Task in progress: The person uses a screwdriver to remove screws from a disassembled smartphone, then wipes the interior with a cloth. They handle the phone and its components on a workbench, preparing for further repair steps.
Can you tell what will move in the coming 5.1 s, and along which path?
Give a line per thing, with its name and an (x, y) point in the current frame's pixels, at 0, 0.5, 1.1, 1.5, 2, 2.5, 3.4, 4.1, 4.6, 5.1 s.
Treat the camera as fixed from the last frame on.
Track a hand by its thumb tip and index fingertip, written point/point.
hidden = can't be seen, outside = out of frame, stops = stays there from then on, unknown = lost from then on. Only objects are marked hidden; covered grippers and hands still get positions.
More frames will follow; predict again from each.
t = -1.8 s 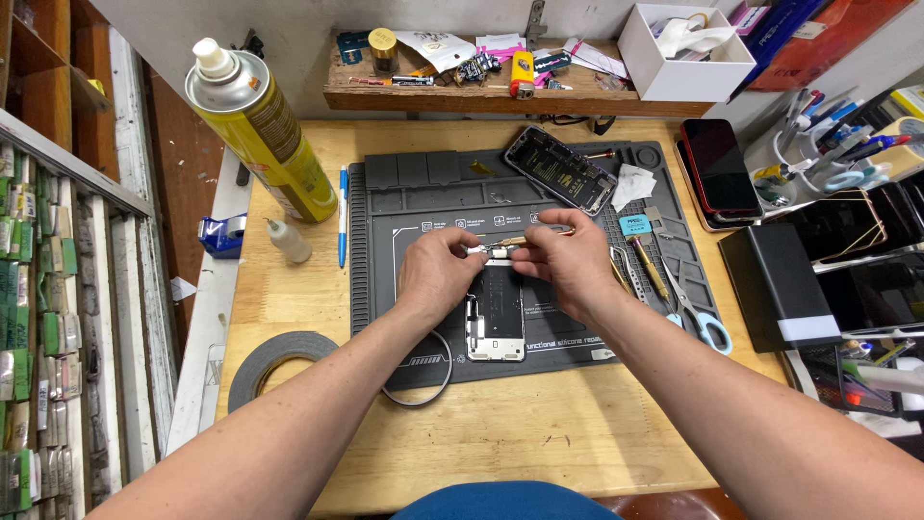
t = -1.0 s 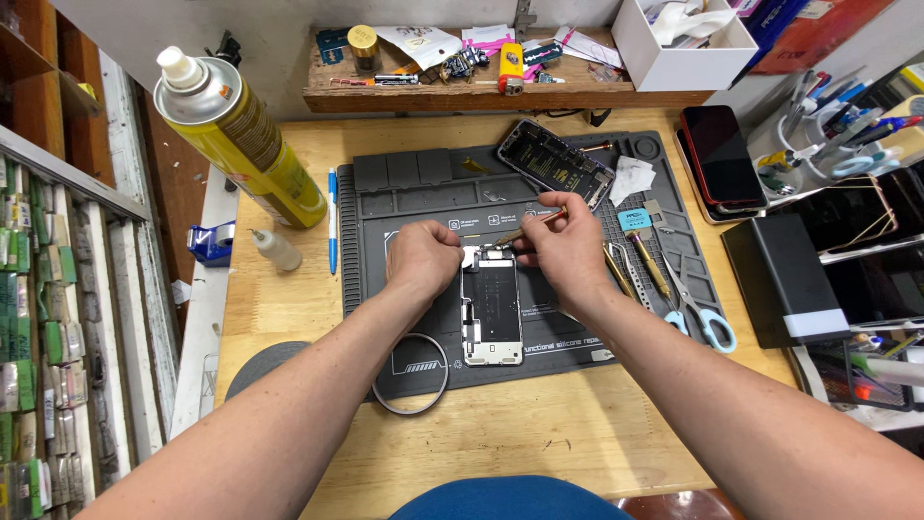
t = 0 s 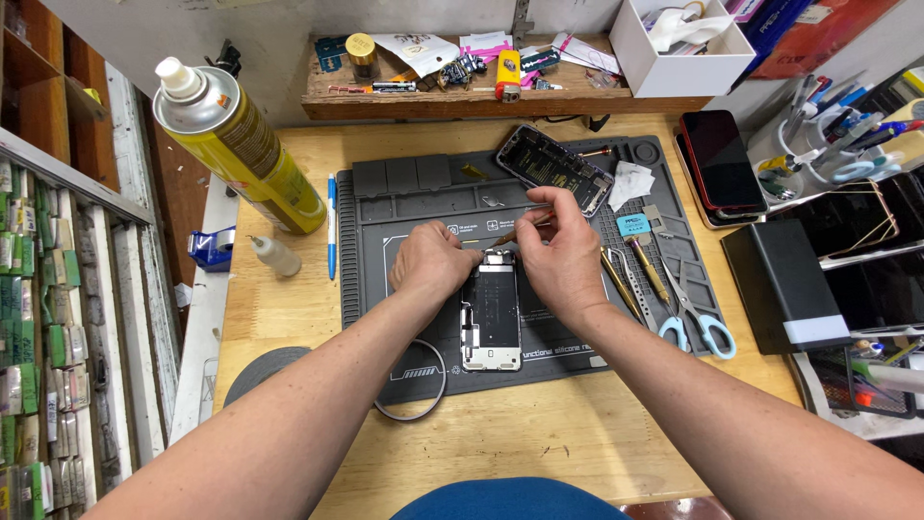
gold precision screwdriver: (520, 231) (514, 237) (512, 237) (511, 237) (518, 224) (510, 215) (520, 201) stops
left hand: (481, 257)/(454, 256) (474, 256)/(457, 251) (471, 257)/(456, 251) (470, 257)/(457, 250) (478, 255)/(465, 241) (463, 245)/(460, 244) (474, 250)/(470, 250) stops
right hand: (521, 222)/(531, 197) (511, 228)/(518, 201) (509, 229)/(517, 204) (507, 232)/(516, 211) (522, 212)/(537, 190) (513, 204)/(534, 173) (507, 200)/(537, 175) (497, 205)/(548, 143) stops

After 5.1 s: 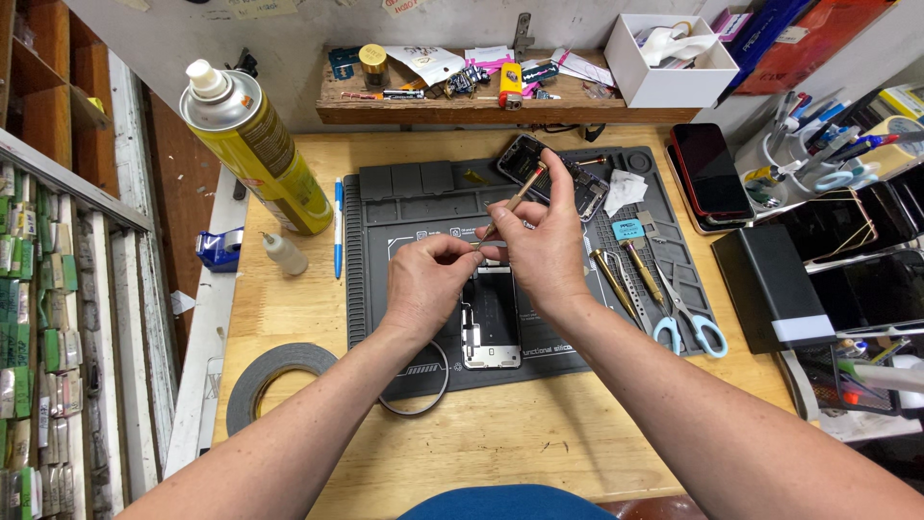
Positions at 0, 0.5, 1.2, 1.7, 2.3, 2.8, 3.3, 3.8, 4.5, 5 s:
gold precision screwdriver: (515, 201) (525, 198) (512, 206) (506, 211) (508, 210) (505, 213) (501, 213) (490, 220) (489, 220) (480, 227)
left hand: (479, 255)/(472, 256) (477, 258)/(460, 247) (509, 309)/(485, 262) (508, 309)/(490, 254) (508, 311)/(490, 256) (508, 310)/(490, 256) (508, 310)/(490, 258) (508, 311)/(484, 268) (507, 309)/(483, 266) (506, 315)/(481, 284)
right hand: (497, 208)/(544, 152) (509, 206)/(557, 149) (501, 217)/(523, 163) (500, 218)/(518, 167) (499, 217)/(517, 168) (500, 219)/(516, 168) (497, 222)/(509, 170) (486, 229)/(491, 179) (483, 229)/(489, 180) (475, 221)/(474, 188)

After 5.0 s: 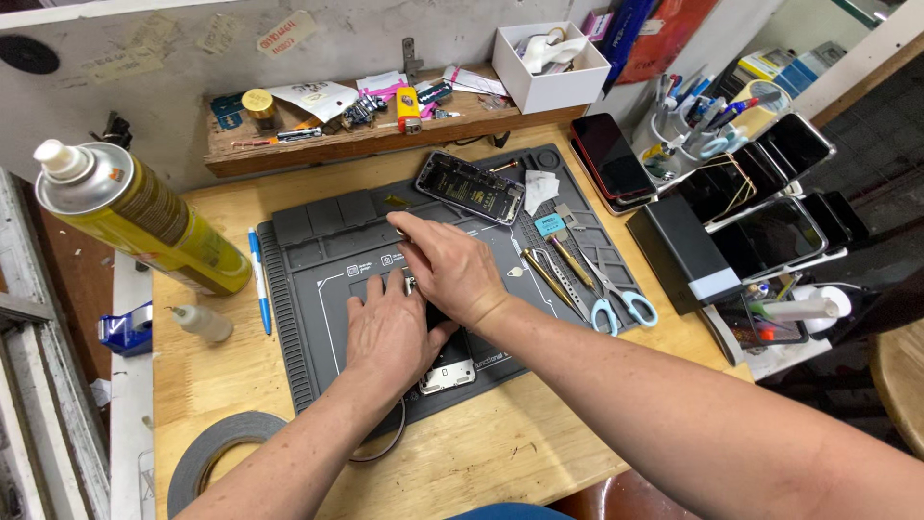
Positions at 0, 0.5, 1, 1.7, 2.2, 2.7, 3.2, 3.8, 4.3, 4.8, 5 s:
gold precision screwdriver: (406, 253) (406, 256) (407, 264) (459, 220) (480, 227) (382, 223) (344, 221) (425, 221) (459, 221) (460, 214) (457, 213)
left hand: (449, 333)/(420, 307) (450, 335)/(424, 294) (451, 333)/(418, 302) (451, 332)/(425, 283) (449, 328)/(423, 283) (324, 288)/(325, 295) (323, 297)/(315, 295) (396, 265)/(388, 264) (425, 266)/(420, 270) stops
right hand: (400, 247)/(393, 215) (408, 252)/(413, 246) (417, 266)/(411, 248) (444, 220)/(454, 203) (498, 213)/(497, 222) (372, 221)/(388, 210) (332, 220)/(345, 213) (413, 213)/(453, 182) (446, 216)/(485, 186) (454, 209)/(487, 169) (448, 209)/(480, 168)

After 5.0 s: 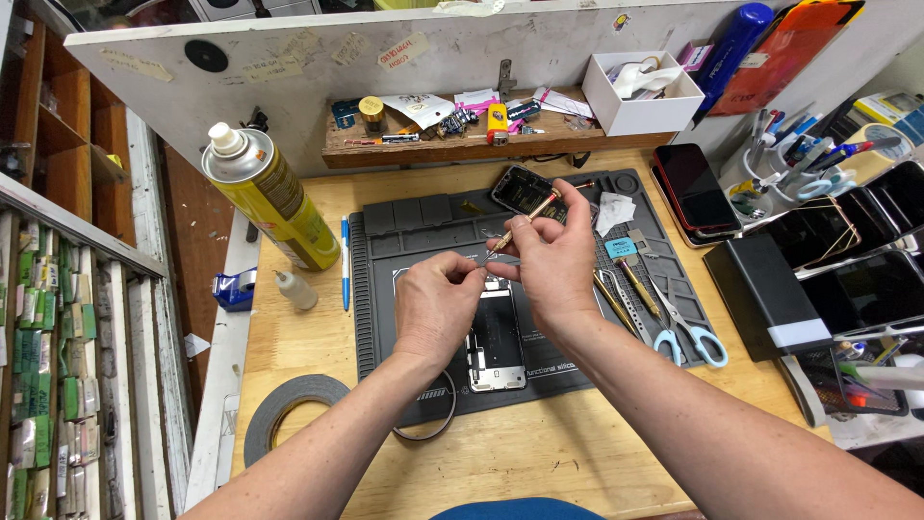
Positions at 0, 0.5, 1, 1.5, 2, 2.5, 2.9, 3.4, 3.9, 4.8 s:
gold precision screwdriver: (525, 222) (524, 224) (525, 228) (527, 229) (528, 231) (530, 230) (529, 231) (529, 235) (532, 234) (532, 252)
left hand: (482, 269)/(478, 274) (480, 273)/(474, 281) (481, 274)/(475, 273) (483, 274)/(479, 280) (487, 273)/(480, 280) (488, 275)/(481, 282) (486, 275)/(479, 282) (485, 276)/(477, 281) (491, 279)/(476, 276) (509, 338)/(498, 287)
right hand: (517, 217)/(552, 181) (512, 220)/(552, 182) (512, 223)/(553, 191) (515, 224)/(555, 191) (516, 226)/(556, 191) (518, 226)/(556, 192) (518, 228)/(556, 193) (521, 227)/(558, 197) (523, 229)/(561, 198) (528, 250)/(536, 218)

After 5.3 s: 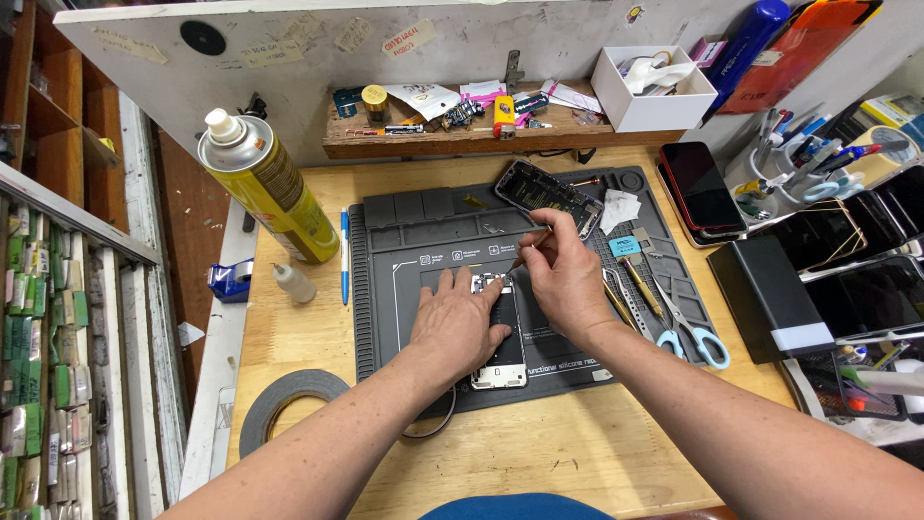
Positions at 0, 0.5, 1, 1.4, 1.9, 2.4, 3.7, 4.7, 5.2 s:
gold precision screwdriver: (531, 250) (522, 251) (510, 254) (514, 249) (516, 245) (545, 229) (480, 231) (560, 225) (560, 217)
left hand: (507, 335)/(498, 282) (504, 335)/(497, 283) (504, 334)/(497, 283) (504, 332)/(497, 282) (503, 332)/(493, 282) (500, 329)/(491, 284) (454, 247)/(442, 232) (524, 249)/(515, 248) (524, 247)/(511, 250)
right hand: (529, 248)/(535, 217) (518, 250)/(525, 220) (509, 252)/(501, 217) (516, 242)/(507, 212) (510, 247)/(511, 210) (539, 229)/(561, 189) (495, 218)/(521, 196) (562, 212)/(585, 196) (566, 210)/(597, 186)

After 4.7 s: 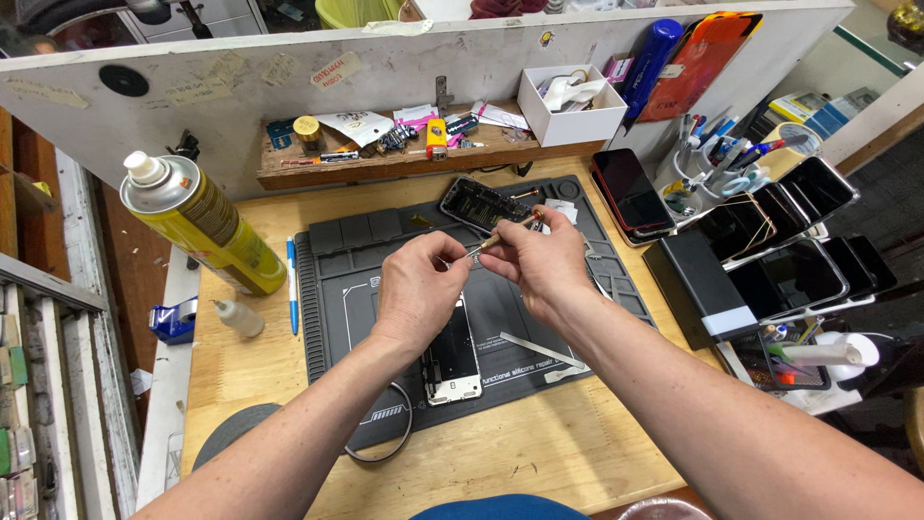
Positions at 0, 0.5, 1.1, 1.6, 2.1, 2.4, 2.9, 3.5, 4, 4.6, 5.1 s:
gold precision screwdriver: (504, 234) (503, 226) (508, 221) (507, 223) (518, 221) (512, 245) (501, 260) (494, 266) (492, 267) (479, 271) (480, 263)
left hand: (469, 260)/(460, 260) (468, 259)/(458, 262) (473, 256)/(463, 261) (472, 257)/(461, 263) (464, 287)/(439, 262) (472, 345)/(456, 288) (465, 356)/(453, 297) (467, 356)/(453, 298) (466, 359)/(453, 300) (486, 268)/(477, 262) (489, 265)/(477, 253)
right hand: (503, 222)/(526, 205) (506, 220)/(536, 195) (503, 216)/(545, 179) (500, 219)/(542, 181) (503, 227)/(544, 180) (499, 242)/(508, 228) (490, 264)/(498, 260) (481, 270)/(490, 265) (482, 271)/(490, 265) (473, 285)/(477, 269) (473, 287)/(472, 274)

